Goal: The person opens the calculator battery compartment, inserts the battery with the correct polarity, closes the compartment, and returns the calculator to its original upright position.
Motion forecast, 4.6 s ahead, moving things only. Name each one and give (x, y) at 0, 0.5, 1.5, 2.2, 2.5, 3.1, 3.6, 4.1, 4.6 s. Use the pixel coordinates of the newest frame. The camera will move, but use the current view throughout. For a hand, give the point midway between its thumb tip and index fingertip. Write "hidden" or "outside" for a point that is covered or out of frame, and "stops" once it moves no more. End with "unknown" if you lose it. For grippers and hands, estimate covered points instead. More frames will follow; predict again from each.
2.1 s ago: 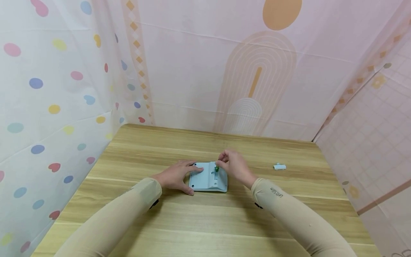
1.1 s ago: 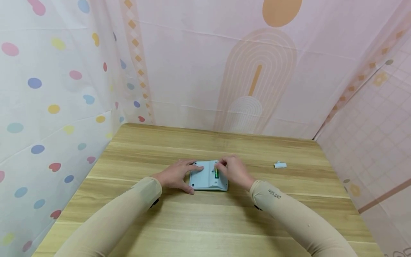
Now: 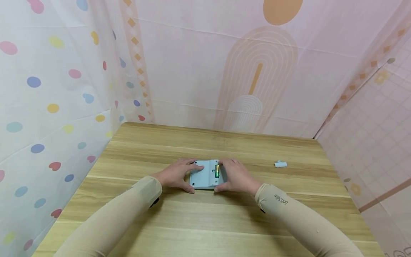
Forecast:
right hand: (207, 174) (206, 176) (206, 176) (206, 177) (206, 177) (206, 178) (206, 178) (213, 172) (257, 153)

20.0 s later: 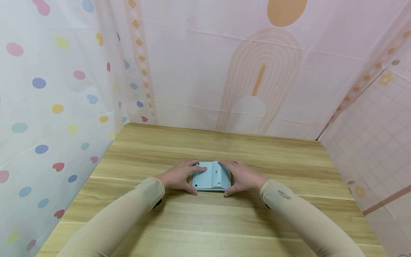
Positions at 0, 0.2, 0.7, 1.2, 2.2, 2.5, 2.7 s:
light blue calculator: (212, 176) (212, 176) (212, 176) (215, 168) (217, 164) (217, 161) (217, 161)
right hand: (211, 175) (210, 175) (210, 175) (215, 168) (217, 166) (217, 162) (218, 161)

